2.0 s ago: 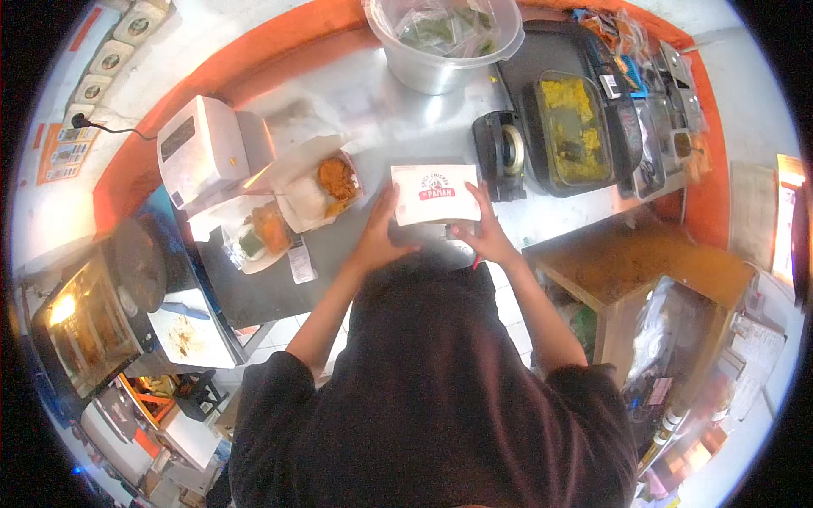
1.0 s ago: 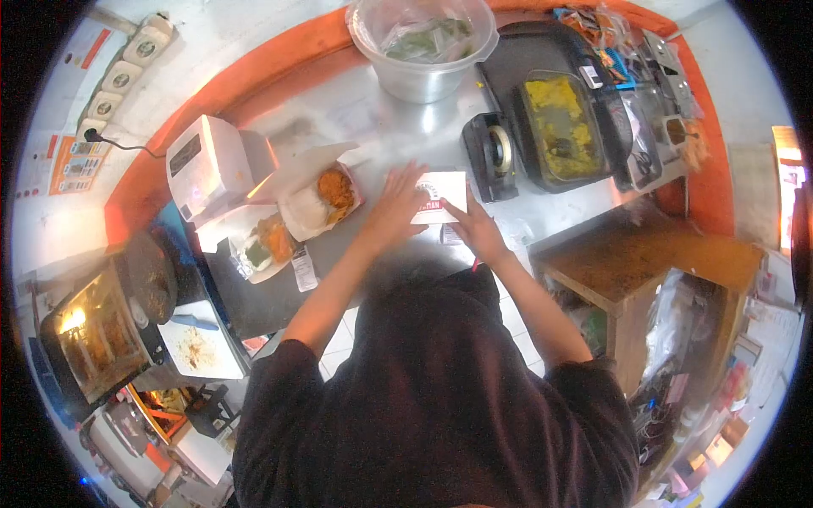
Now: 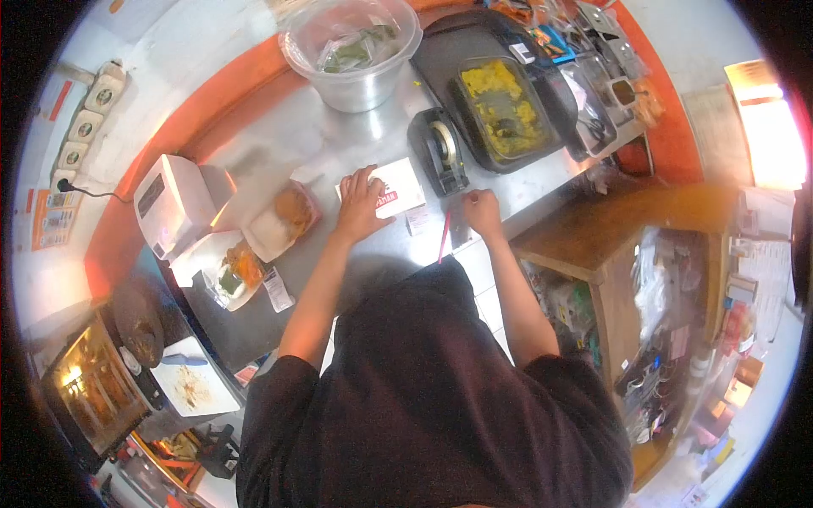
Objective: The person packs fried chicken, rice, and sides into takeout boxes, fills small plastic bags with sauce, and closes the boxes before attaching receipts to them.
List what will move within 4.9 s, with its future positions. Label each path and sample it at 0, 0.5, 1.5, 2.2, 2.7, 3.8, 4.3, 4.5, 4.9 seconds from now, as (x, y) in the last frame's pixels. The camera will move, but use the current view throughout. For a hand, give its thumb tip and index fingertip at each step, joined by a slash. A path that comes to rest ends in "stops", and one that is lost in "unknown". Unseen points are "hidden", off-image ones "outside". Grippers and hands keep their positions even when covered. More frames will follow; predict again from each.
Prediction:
white takeout box with red logo: (281, 218) (281, 218) (277, 220) (297, 181) (302, 183) (299, 180) (302, 181) (301, 179) (300, 172)
left hand: (390, 219)/(380, 195) (388, 213)/(379, 190) (263, 261)/(253, 260) (285, 218)/(238, 185) (285, 206)/(272, 192) (288, 201)/(248, 186) (290, 215)/(262, 188) (282, 210)/(266, 187) (288, 193)/(276, 170)
right hand: (465, 195)/(469, 197) (389, 211)/(394, 223) (310, 187)/(302, 165) (328, 157)/(299, 155) (330, 188)/(305, 171) (296, 172)/(294, 145) (322, 181)/(298, 151) (324, 178)/(298, 166) (323, 170)/(297, 160)

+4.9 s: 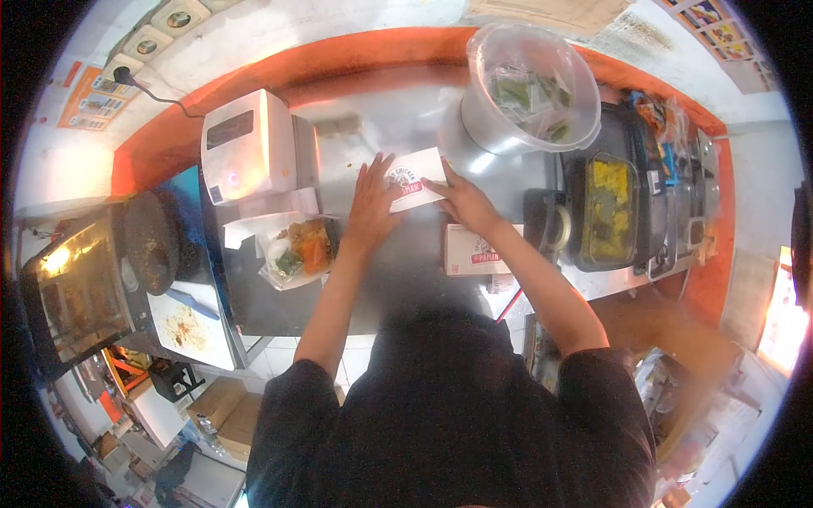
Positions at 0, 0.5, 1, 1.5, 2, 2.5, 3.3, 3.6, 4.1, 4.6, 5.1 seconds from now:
white takeout box with red logo: (408, 182) (409, 177) (408, 180) (429, 190) (485, 269) (507, 254) (494, 248) stops
printed paper receipt: (497, 283) (497, 283) (497, 283) (497, 283) (498, 282) (500, 280) (496, 261) stops
left hand: (401, 210)/(400, 182) (410, 209)/(407, 175) (411, 209)/(408, 175) (444, 238)/(430, 201) (488, 317)/(478, 272) (501, 301)/(518, 263) (502, 264)/(511, 229) (500, 268)/(508, 249) (501, 277)/(510, 253) stops
right hand: (444, 203)/(423, 180) (574, 252)/(579, 246) (546, 286)/(543, 285) (533, 296)/(529, 292) (494, 317)/(507, 330) (511, 285)/(521, 280) (509, 280)/(513, 247) (516, 282)/(517, 259) (557, 261)/(548, 264) (540, 282)/(545, 285) (515, 256)/(530, 258)

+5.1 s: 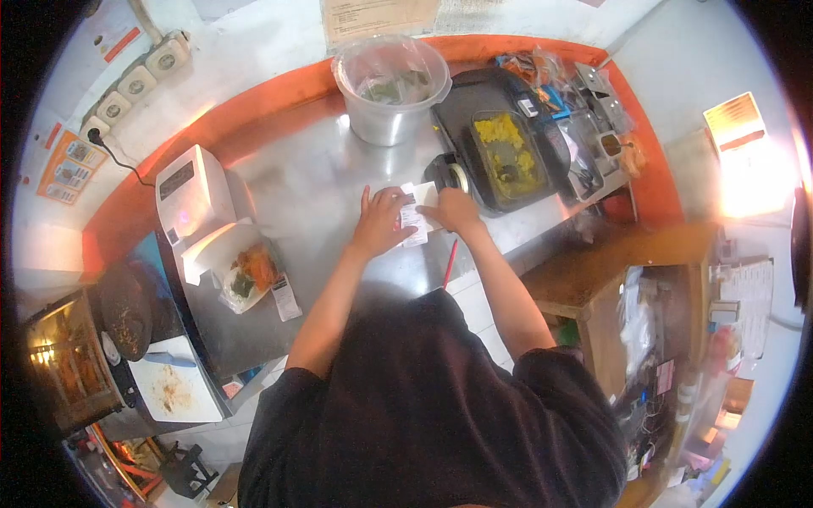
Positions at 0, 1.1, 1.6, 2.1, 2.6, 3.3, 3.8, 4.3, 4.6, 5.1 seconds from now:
red pen: (450, 263) (450, 263) (450, 263) (440, 265) (444, 266) (383, 271) stops
dark transparent hinged food cover: (502, 140) (502, 140) (502, 140) (502, 140) (502, 140) (502, 140) (498, 142) (523, 101) (516, 56) (505, 50)
left hand: (412, 230)/(409, 201) (415, 234)/(410, 200) (415, 237)/(397, 180) (324, 291)/(312, 282) (294, 319)/(278, 310) (290, 317)/(284, 309) (299, 322)/(281, 308) (296, 321)/(280, 307) (299, 319)/(282, 308) (302, 317)/(283, 308)
right hand: (423, 209)/(440, 208) (479, 236)/(487, 237) (412, 216)/(435, 209) (431, 283)/(439, 285) (441, 269)/(439, 257) (503, 253)/(496, 254) (527, 203)/(513, 206) (564, 157)/(555, 152) (540, 107)/(534, 101) (507, 176)/(510, 170)

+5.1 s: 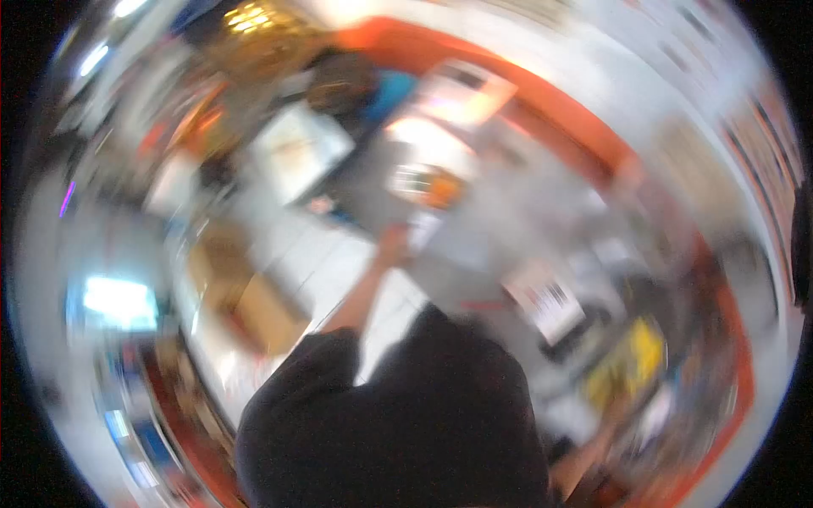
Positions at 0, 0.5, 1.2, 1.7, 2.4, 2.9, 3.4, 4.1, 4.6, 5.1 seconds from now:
dark transparent hinged food cover: (718, 303) (718, 292) (718, 292) (718, 292) (718, 292) (718, 292) (718, 292) (718, 292) (727, 295) (730, 337)
metal serving spoon: hidden hidden (636, 340) (616, 346) (650, 343) (476, 197) (486, 199) (601, 361) (586, 343) (586, 343)
left hand: (408, 247)/(409, 226) (408, 241)/(412, 226) (402, 240)/(410, 219) (405, 244)/(410, 222) (405, 249)/(410, 224) (405, 246)/(407, 222) (399, 248)/(407, 222) (479, 268)/(493, 247) (736, 231)/(757, 217) (734, 316)/(744, 314)
right hand: (609, 374)/(616, 373) (632, 346)/(649, 344) (631, 355)/(632, 350) (625, 352)/(622, 351) (640, 340)/(636, 337) (459, 195)/(462, 191) (454, 193)/(457, 188) (608, 384)/(616, 382) (582, 410)/(590, 415) (604, 387)/(607, 386)

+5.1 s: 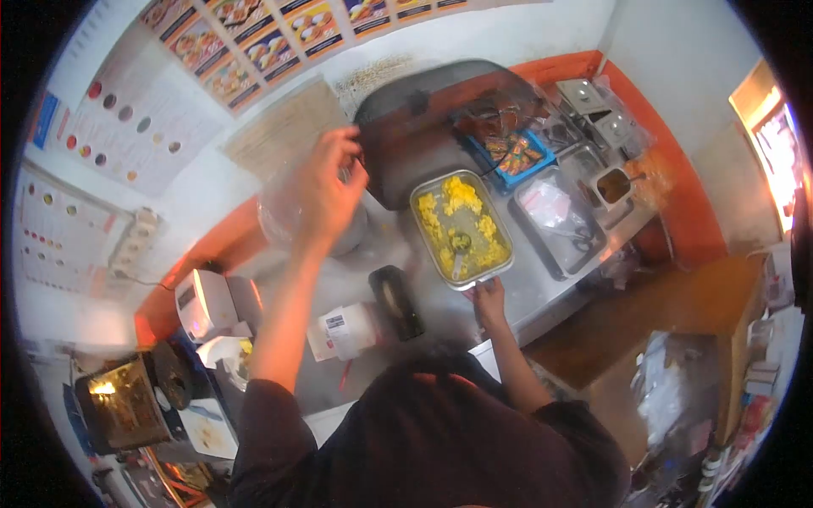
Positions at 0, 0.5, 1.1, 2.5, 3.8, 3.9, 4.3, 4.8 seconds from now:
printed paper receipt: (275, 383) (275, 383) (275, 383) (272, 388) (269, 392) (268, 392) (268, 393) (261, 393)
red pen: (346, 375) (346, 375) (346, 375) (280, 384) (278, 398) (279, 399) (283, 403) (275, 395)
dark transparent hinged food cover: (441, 130) (466, 235) (444, 235) stops
left hand: (359, 164)/(354, 150) (435, 339)/(441, 330) (253, 397)/(251, 396) (277, 403)/(271, 397) (282, 406)/(270, 386) (282, 407)/(271, 387) (284, 407)/(272, 386) (275, 406)/(265, 391)
right hand: (477, 281)/(482, 272) (545, 290)/(532, 284) (326, 350)/(325, 337) (272, 384)/(270, 380) (276, 397)/(273, 394) (277, 401)/(273, 398) (283, 403)/(278, 400) (283, 398)/(274, 389)

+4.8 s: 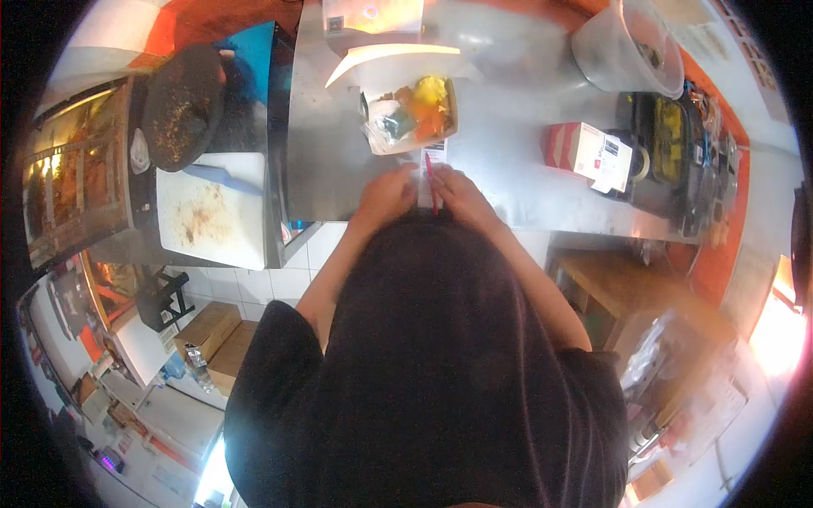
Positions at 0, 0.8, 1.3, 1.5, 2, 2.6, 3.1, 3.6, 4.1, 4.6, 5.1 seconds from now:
red takeout box with rooster logo: (410, 114) (406, 106) (412, 113) (413, 112) (413, 108) (414, 109) (412, 113) (412, 113) (412, 110) (420, 137) (431, 134)
red pen: (431, 182) (497, 183) (497, 183) (497, 183) (497, 183) (497, 183) (497, 183) (497, 183) (497, 183) hidden hidden
left hand: (414, 199)/(415, 169) (377, 100)/(324, 52) (391, 143)/(382, 95) (382, 135)/(376, 80) (390, 129)/(376, 81) (387, 131)/(371, 87) (376, 137)/(385, 99) (384, 142)/(387, 104) (383, 138)/(389, 111) (390, 168)/(399, 144) (415, 154)/(417, 124)
right hand: (445, 192)/(432, 173) (459, 67)/(450, 42) (432, 146)/(430, 115) (437, 140)/(448, 98) (443, 121)/(461, 82) (440, 128)/(460, 85) (445, 148)/(440, 101) (448, 141)/(437, 100) (452, 133)/(437, 101) (459, 160)/(446, 133) (463, 164)/(453, 134)

